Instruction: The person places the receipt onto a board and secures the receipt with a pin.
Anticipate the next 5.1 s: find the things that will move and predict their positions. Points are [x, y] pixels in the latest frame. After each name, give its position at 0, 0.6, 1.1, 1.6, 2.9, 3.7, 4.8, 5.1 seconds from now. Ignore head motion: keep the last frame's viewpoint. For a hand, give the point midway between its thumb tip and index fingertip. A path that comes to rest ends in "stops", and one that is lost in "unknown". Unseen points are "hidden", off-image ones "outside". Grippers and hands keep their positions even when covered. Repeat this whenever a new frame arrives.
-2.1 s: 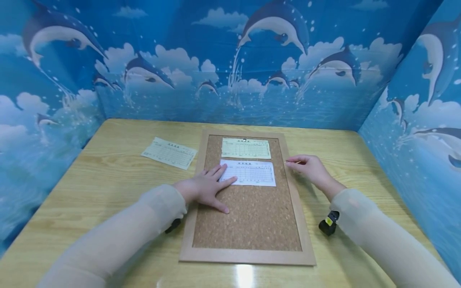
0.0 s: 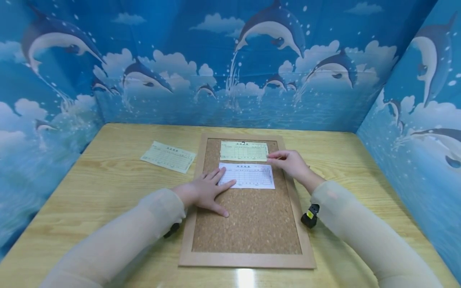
small metal thumbtack: [267, 158] [262, 157] [260, 156] [256, 155] [249, 158] [245, 163] stops
right hand: [267, 159] [262, 158] [259, 158] [255, 156] [248, 159] [246, 163] stops

